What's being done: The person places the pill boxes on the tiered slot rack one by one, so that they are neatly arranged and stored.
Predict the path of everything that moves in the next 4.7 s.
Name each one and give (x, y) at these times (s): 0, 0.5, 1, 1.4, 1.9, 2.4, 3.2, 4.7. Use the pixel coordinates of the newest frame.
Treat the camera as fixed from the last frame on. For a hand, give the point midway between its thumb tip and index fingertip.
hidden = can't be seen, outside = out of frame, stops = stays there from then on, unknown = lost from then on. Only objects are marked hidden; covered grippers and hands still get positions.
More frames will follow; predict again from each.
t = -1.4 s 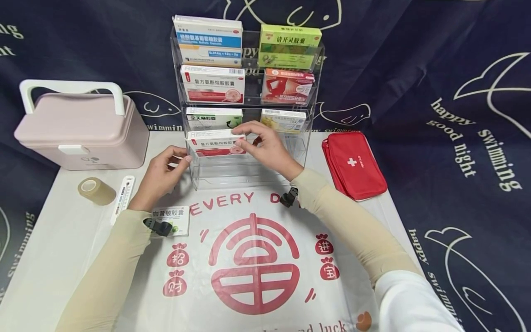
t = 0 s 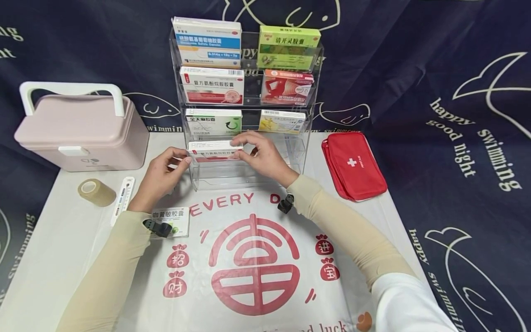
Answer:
white medicine box with green dots: (166, 220) (166, 220) (166, 220) (166, 220) (166, 220) (171, 219) (195, 205) (205, 195)
right hand: (237, 149) (237, 150) (232, 153) (201, 203) (190, 213) (195, 213) (217, 200) (225, 194)

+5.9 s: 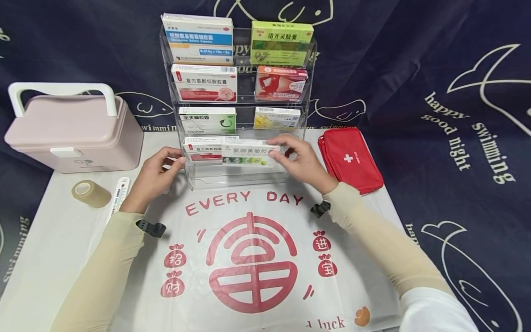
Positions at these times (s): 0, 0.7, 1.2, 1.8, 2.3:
white medicine box with green dots: (250, 153) (274, 134) (271, 141) stops
right hand: (274, 150) (298, 130) (294, 136) stops

